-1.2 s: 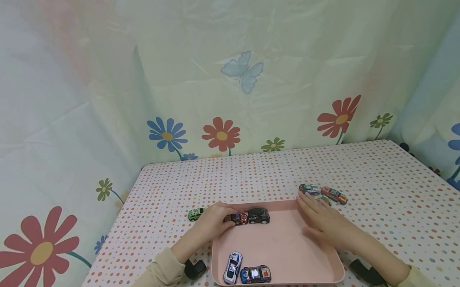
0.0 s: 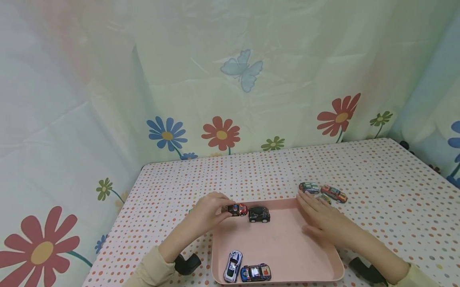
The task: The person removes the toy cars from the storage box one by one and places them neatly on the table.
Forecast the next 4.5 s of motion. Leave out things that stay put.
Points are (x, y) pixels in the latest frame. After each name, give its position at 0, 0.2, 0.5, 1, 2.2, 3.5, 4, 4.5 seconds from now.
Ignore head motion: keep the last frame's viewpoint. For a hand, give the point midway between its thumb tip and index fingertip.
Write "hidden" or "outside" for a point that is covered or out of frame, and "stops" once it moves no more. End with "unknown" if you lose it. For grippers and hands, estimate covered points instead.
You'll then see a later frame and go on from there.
red and black toy car: (235, 210) (231, 205) (223, 200) (205, 195) (183, 194) (190, 202) stops
left hand: (243, 209) (239, 205) (231, 201) (213, 196) (192, 195) (201, 201) (242, 200) (265, 209)

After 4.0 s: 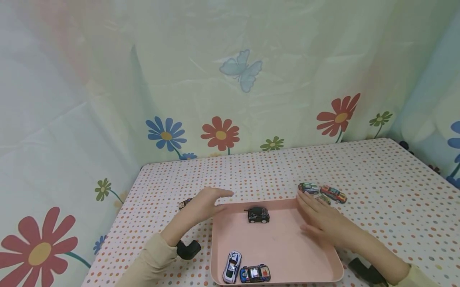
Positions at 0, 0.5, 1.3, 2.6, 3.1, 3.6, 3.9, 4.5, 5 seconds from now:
black toy armored car: (258, 214) (258, 214) (261, 215) (244, 222) (242, 223) (242, 223) (243, 222) (247, 216) (243, 210)
left hand: (241, 201) (264, 209) (273, 212) (261, 203) (254, 220) (249, 223) (249, 222) (252, 216) (247, 210)

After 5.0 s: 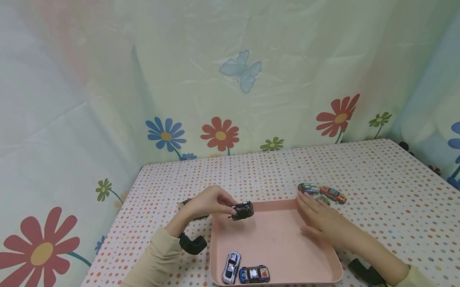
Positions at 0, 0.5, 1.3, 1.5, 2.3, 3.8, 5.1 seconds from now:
black toy armored car: (242, 210) (220, 206) (175, 221) stops
white and blue toy car: (231, 268) (231, 268) (231, 268) (231, 268) (231, 268) (233, 266) (247, 254)
left hand: (247, 211) (223, 206) (179, 220) (179, 221) (177, 219) (243, 275) (259, 253)

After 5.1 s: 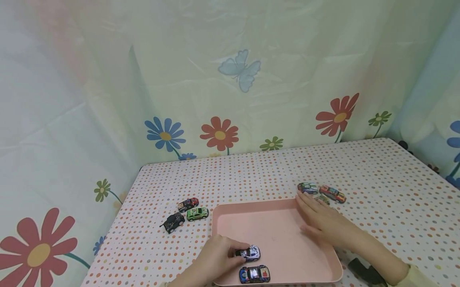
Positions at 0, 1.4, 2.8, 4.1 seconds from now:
white and blue toy car: (247, 254) (193, 226) (164, 252) (171, 246)
left hand: (259, 253) (203, 228) (173, 253) (202, 230)

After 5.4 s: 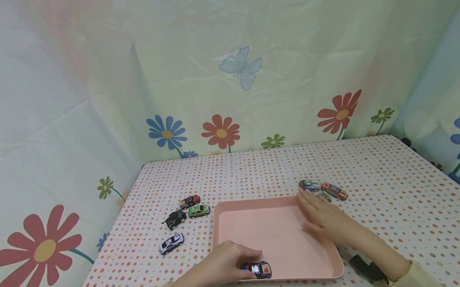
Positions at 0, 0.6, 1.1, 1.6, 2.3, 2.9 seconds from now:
dark blue toy race car: (257, 270) (259, 266) (257, 257) (241, 234) (198, 214) hidden
left hand: (270, 266) (273, 267) (269, 256) (252, 233) (209, 214) unknown

